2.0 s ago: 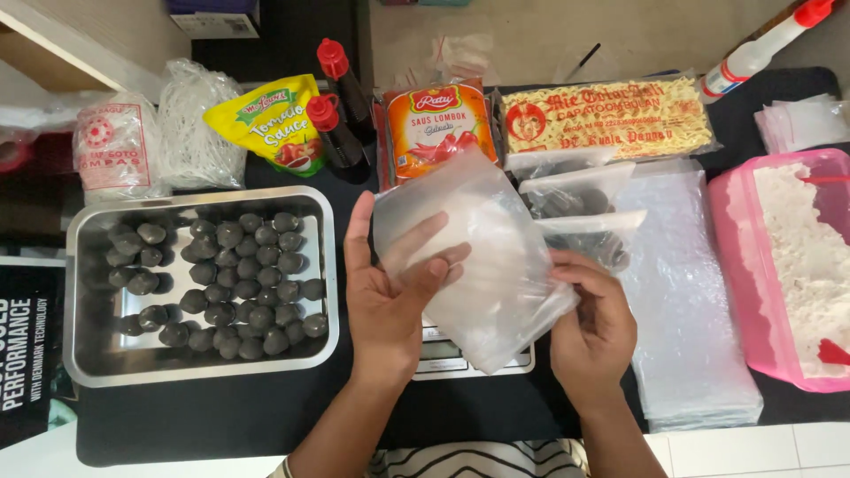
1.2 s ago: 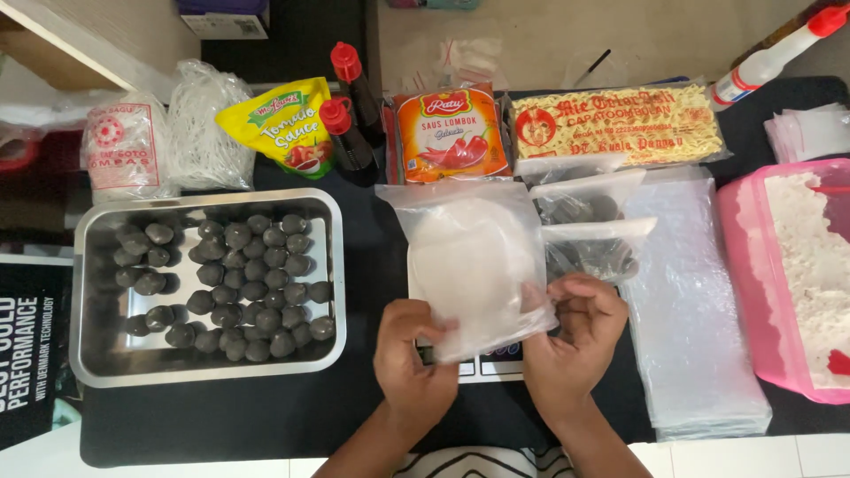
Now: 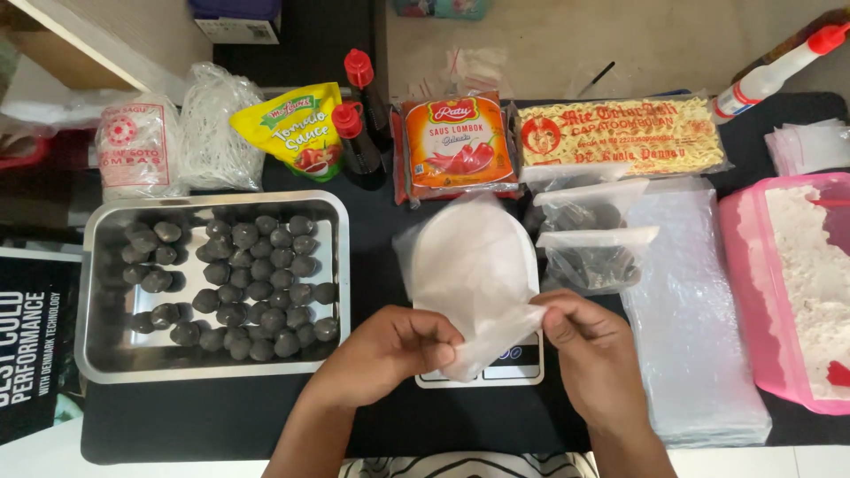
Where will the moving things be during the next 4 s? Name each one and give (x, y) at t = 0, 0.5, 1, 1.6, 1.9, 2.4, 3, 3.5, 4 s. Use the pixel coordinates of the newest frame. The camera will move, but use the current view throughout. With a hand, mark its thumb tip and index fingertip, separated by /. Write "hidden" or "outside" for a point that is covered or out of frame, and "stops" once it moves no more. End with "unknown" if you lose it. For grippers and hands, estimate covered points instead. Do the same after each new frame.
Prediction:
empty clear plastic bag: (471, 288) (489, 293) (496, 252) (502, 234) (501, 217) (513, 218) (515, 206) (502, 214) (515, 221)
left hand: (448, 357)/(459, 356) (453, 316)/(461, 328) (476, 321)/(449, 326) (471, 279)/(451, 281) (468, 270)/(427, 247) (457, 270)/(429, 262) (435, 257)/(450, 244) (438, 252)/(449, 239) (470, 264)/(444, 213)
right hand: (547, 315)/(528, 314) (580, 308)/(552, 302) (528, 324)/(544, 306) (529, 269)/(564, 295) (530, 260)/(545, 291) (543, 251)/(553, 285) (534, 256)/(544, 286) (524, 259)/(541, 289) (539, 266)/(545, 292)

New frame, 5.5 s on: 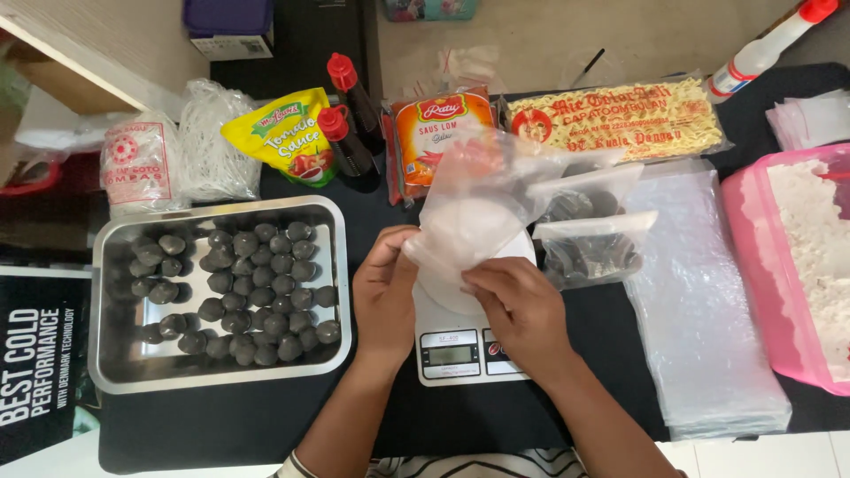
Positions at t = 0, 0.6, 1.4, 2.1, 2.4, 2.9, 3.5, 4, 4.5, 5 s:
empty clear plastic bag: (481, 208) (455, 255) (479, 259) (479, 256) (480, 256) (478, 235) (487, 238) (492, 247) (483, 242) (481, 240)
left hand: (413, 243)/(428, 241) (426, 274)/(434, 284) (453, 319)/(454, 289) (448, 265)/(426, 284) (437, 273)/(453, 223) (434, 288)/(434, 228) (444, 294)/(454, 229) (456, 318)/(468, 237) (456, 275)/(457, 238) (460, 285)/(431, 251)
right hand: (474, 281)/(467, 277) (507, 289)/(504, 291) (553, 301)/(528, 271) (526, 265)/(541, 298) (526, 264)/(538, 257) (516, 283)/(548, 244) (513, 267)/(545, 223) (543, 263)/(564, 220) (511, 265)/(552, 245) (500, 281)/(557, 235)

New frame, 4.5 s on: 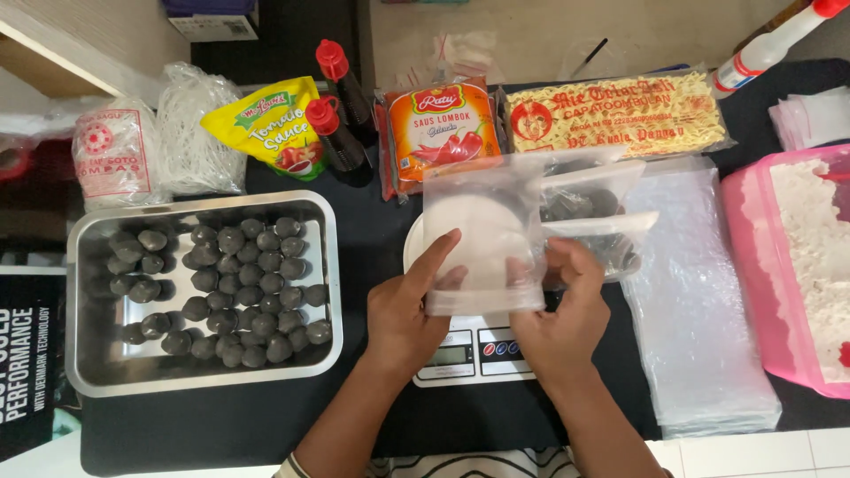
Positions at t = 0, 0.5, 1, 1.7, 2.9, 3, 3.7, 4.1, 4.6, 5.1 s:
empty clear plastic bag: (483, 238) (481, 236) (483, 236) (477, 233) (469, 251) (494, 271) (485, 262) (477, 258) (477, 237) (482, 232)
left hand: (455, 272)/(457, 234) (459, 283)/(429, 246) (451, 263)/(409, 252) (436, 271)/(427, 245) (439, 285)/(437, 285) (465, 307)/(465, 313) (467, 307)/(465, 323) (454, 312)/(444, 291) (448, 290)/(436, 283) (432, 260)/(422, 207)
right hand: (511, 261)/(555, 242) (500, 279)/(561, 231) (530, 268)/(562, 276) (505, 278)/(517, 275) (525, 289)/(530, 281) (556, 289)/(550, 267) (565, 274)/(547, 273) (534, 308)/(522, 286) (502, 273)/(518, 274) (529, 259)/(545, 263)

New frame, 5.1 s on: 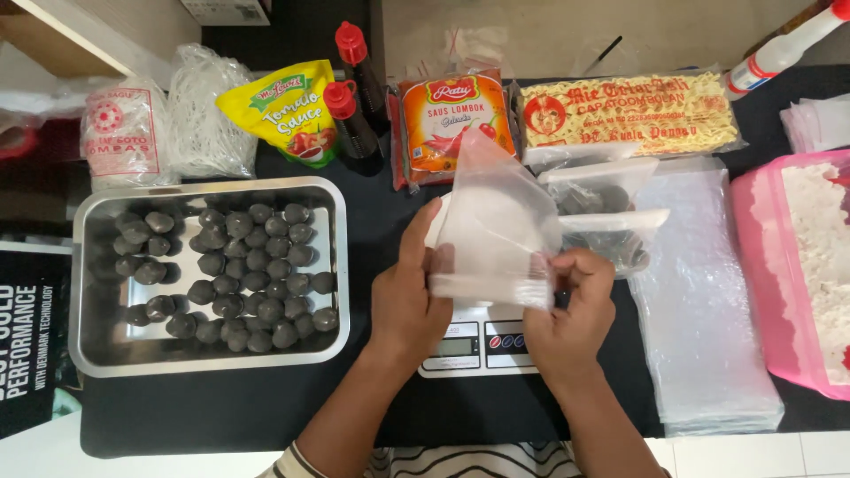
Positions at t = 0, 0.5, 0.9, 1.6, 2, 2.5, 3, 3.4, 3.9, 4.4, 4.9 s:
left hand: (443, 255)/(434, 201) (473, 268)/(427, 227) (470, 290)/(496, 257) (483, 308)/(492, 229) (483, 289)/(468, 213) (456, 264)/(430, 231) (446, 257)/(419, 269) (449, 261)/(432, 296) (423, 243)/(406, 274) (473, 269)/(480, 259) (449, 253)/(445, 235)
right hand: (540, 257)/(556, 262) (525, 265)/(569, 278) (540, 263)/(546, 293) (527, 281)/(549, 295) (538, 266)/(559, 292) (524, 265)/(580, 272) (539, 266)/(561, 294) (544, 281)/(559, 301) (490, 293)/(540, 290) (557, 253)/(573, 259) (530, 271)/(525, 271)

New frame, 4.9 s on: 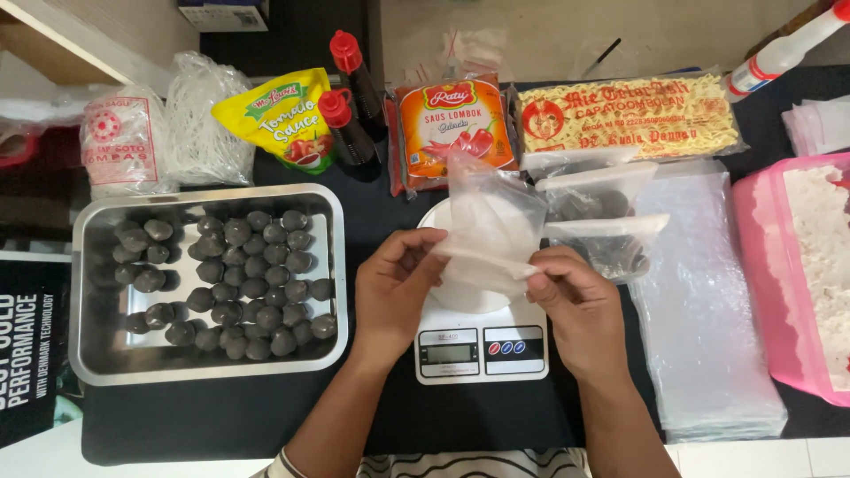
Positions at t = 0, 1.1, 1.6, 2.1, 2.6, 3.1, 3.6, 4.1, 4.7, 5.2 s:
empty clear plastic bag: (489, 232) (495, 271) (507, 260) (494, 264) (482, 254) (495, 242) (485, 258) (473, 255) (486, 254) (521, 239)
left hand: (449, 257)/(444, 238) (466, 312)/(470, 315) (481, 297)/(485, 285) (458, 311)/(463, 302) (450, 296)/(442, 288) (471, 272)/(439, 275) (481, 280)/(438, 288) (437, 270)/(432, 274) (475, 278)/(458, 292) (485, 296)/(474, 279)
right hand: (529, 275)/(524, 275) (579, 276)/(568, 274) (575, 280)/(565, 294) (556, 308)/(548, 293) (508, 314)/(516, 293) (546, 266)/(558, 301) (508, 278)/(549, 291) (488, 335)/(543, 283) (528, 269)/(555, 285) (574, 255)/(599, 286)

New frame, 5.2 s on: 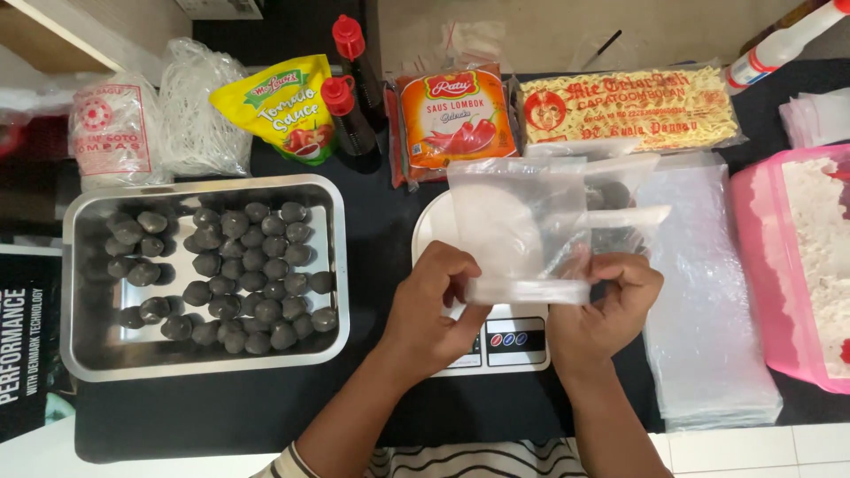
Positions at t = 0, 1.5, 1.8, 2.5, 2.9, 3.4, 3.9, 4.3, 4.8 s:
empty clear plastic bag: (522, 232) (482, 259) (470, 255) (495, 266) (527, 265) (513, 290) (505, 256) (516, 262) (518, 290)
left hand: (485, 289)/(474, 272) (447, 264)/(436, 243) (417, 249)/(401, 243) (447, 285)/(446, 268) (478, 307)/(475, 296) (457, 311)/(454, 292) (464, 303)/(458, 281) (461, 308)/(479, 277) (449, 315)/(484, 276)
right hand: (575, 248)/(600, 279) (540, 265)/(532, 258) (519, 294)/(520, 295) (550, 309)/(548, 296) (562, 303)/(576, 311) (595, 329)/(570, 295) (544, 292)/(559, 293) (558, 275)/(576, 300) (562, 280)/(591, 236)

